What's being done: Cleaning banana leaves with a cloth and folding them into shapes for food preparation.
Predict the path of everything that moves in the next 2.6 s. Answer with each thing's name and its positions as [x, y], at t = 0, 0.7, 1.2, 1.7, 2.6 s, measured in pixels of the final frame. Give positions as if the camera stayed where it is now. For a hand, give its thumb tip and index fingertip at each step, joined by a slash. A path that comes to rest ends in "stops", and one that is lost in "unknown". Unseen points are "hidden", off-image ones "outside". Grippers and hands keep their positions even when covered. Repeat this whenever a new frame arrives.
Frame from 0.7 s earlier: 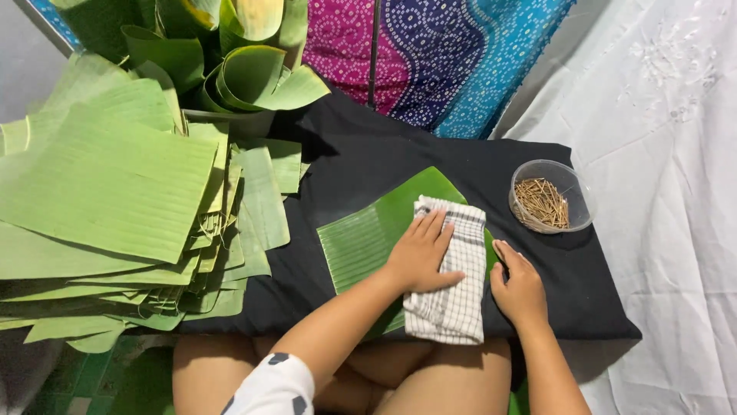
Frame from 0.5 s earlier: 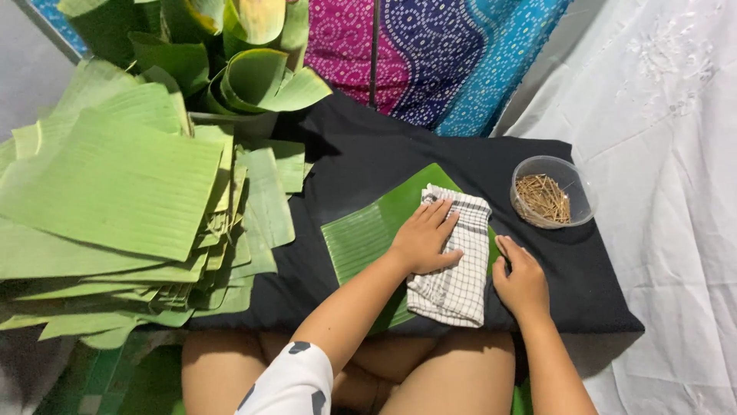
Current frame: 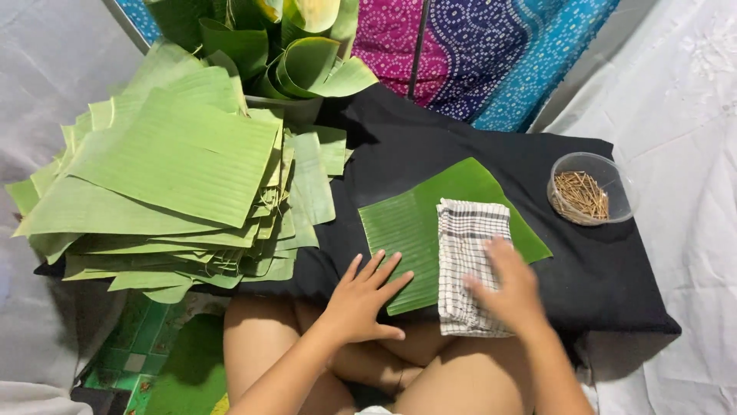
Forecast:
white checkered cloth: [474, 267] [478, 260] [640, 294] [596, 268] [444, 236]
green banana leaf sheet: [443, 233] [443, 233] [494, 242] [458, 226] [442, 235]
left hand: [399, 336]/[409, 272] [410, 307]/[414, 275] [398, 235]/[427, 220] [362, 204]/[345, 188] [389, 256]/[375, 228]
right hand: [467, 282]/[487, 246] [463, 268]/[474, 250] [707, 304]/[704, 276] [612, 294]/[630, 265] [436, 223]/[449, 198]

